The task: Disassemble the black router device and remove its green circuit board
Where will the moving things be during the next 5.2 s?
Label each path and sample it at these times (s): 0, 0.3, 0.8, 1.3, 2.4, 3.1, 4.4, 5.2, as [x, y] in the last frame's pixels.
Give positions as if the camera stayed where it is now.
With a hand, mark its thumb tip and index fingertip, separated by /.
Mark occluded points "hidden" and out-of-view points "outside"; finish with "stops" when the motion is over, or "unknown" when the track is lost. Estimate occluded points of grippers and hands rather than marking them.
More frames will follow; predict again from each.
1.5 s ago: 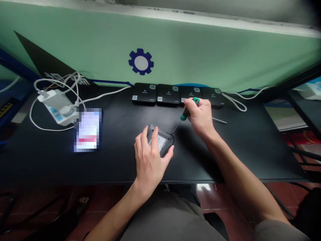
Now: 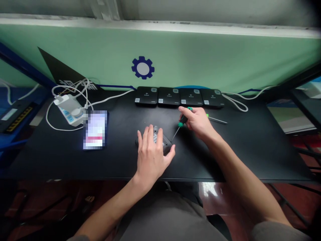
black router with white label: [156, 142] [156, 142] [153, 141] [157, 146] [150, 138] stops
dark green and black screwdriver: [181, 124] [181, 124] [181, 125] [186, 134] [184, 162] [182, 162] [185, 155] [185, 155]
left hand: [170, 145]/[161, 130] [169, 145]/[162, 131] [169, 145]/[163, 134] [168, 148]/[161, 127] [157, 150]/[154, 135] [155, 149]/[150, 135] [154, 151]/[150, 136] [153, 151]/[151, 138]
right hand: [179, 107]/[181, 119] [180, 107]/[180, 119] [181, 108]/[181, 121] [181, 125]/[189, 133] [180, 160]/[181, 169] [177, 159]/[179, 169] [181, 152]/[181, 161] [180, 152]/[181, 162]

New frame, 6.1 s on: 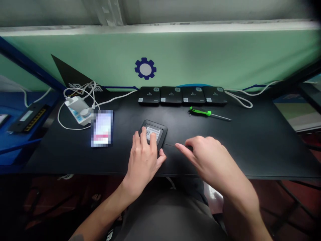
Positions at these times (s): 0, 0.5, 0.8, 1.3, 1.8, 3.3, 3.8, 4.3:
dark green and black screwdriver: [186, 148] [184, 158] [183, 156] [180, 147] [176, 145] [184, 147] [183, 150] [183, 150]
left hand: [157, 149]/[154, 136] [159, 146]/[152, 132] [158, 145]/[153, 132] [159, 145]/[154, 134] [160, 147]/[154, 134] [160, 144]/[153, 131] [155, 144]/[154, 126] [156, 145]/[154, 127]
right hand: [178, 145]/[191, 160] [180, 153]/[183, 166] [180, 152]/[183, 164] [178, 150]/[181, 154] [180, 145]/[179, 153] [180, 148]/[179, 148] [179, 151]/[177, 151] [179, 151]/[177, 152]

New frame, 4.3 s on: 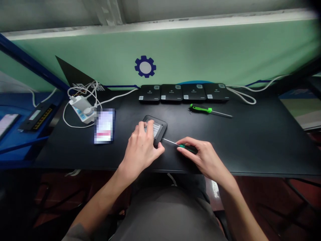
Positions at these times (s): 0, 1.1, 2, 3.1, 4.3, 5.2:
black router with white label: [154, 130] [159, 133] [159, 133] [159, 133] [158, 132] [160, 133]
dark green and black screwdriver: [182, 146] [186, 152] [182, 146] [185, 154] [183, 156] [191, 151]
left hand: [156, 141]/[154, 124] [159, 146]/[157, 136] [159, 146]/[158, 136] [162, 144]/[158, 136] [160, 144]/[155, 139] [166, 148]/[158, 135]
right hand: [178, 148]/[176, 148] [186, 153]/[181, 150] [178, 147]/[179, 149] [182, 153]/[176, 152] [180, 156]/[174, 152] [187, 151]/[182, 148]

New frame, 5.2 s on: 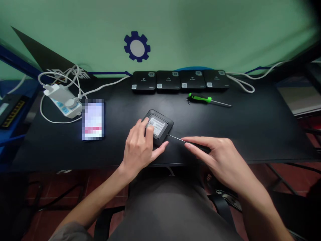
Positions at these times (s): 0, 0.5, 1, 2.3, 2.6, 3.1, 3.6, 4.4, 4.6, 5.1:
dark green and black screwdriver: [191, 144] [192, 146] [195, 152] [187, 146] [179, 136] [190, 148] [190, 150] [186, 153] [186, 153] [183, 155]
left hand: [164, 141]/[155, 129] [166, 147]/[138, 119] [162, 147]/[155, 116] [161, 144]/[153, 117] [161, 144]/[151, 118] stops
right hand: [187, 145]/[181, 141] [188, 148]/[182, 144] [195, 153]/[186, 148] [187, 148]/[188, 154] [181, 132]/[181, 134] [188, 149]/[181, 145] [189, 152]/[181, 145] [185, 157]/[177, 150] [185, 156]/[177, 150] [183, 159]/[176, 147]

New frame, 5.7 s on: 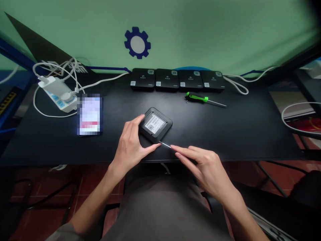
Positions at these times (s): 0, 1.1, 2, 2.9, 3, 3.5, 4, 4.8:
dark green and black screwdriver: [180, 152] [178, 149] [184, 150] [173, 127] [175, 129] [184, 134] [182, 144] [184, 145]
left hand: [156, 141]/[147, 116] [158, 143]/[148, 118] [157, 141]/[146, 117] [157, 141]/[147, 117] [157, 141]/[147, 117] [156, 140]/[147, 117] [163, 132]/[149, 110] [162, 124]/[155, 114]
right hand: [179, 155]/[171, 147] [174, 149]/[170, 149] [184, 154]/[176, 143] [167, 126]/[178, 129] [163, 124]/[175, 125] [177, 136]/[176, 135] [181, 146]/[174, 138] [181, 144]/[173, 134]

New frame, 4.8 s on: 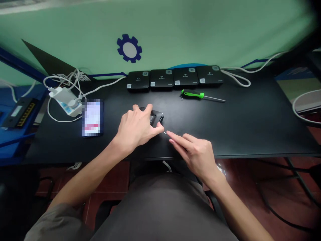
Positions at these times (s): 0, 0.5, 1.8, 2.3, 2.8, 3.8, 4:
black router with white label: [150, 120] [146, 119] [152, 123] [156, 124] [160, 126] stops
dark green and black screwdriver: [178, 142] [172, 141] [175, 137] [191, 145] [197, 146] [196, 148] [196, 145]
left hand: [157, 123]/[149, 114] [150, 121]/[145, 105] [164, 131]/[147, 105] [165, 138]/[151, 104] [168, 137]/[159, 107] stops
right hand: [174, 141]/[168, 132] [172, 145]/[167, 134] [166, 142]/[168, 130] [195, 154]/[186, 139] [202, 153]/[193, 138] [202, 157]/[190, 142] [199, 152]/[189, 138]

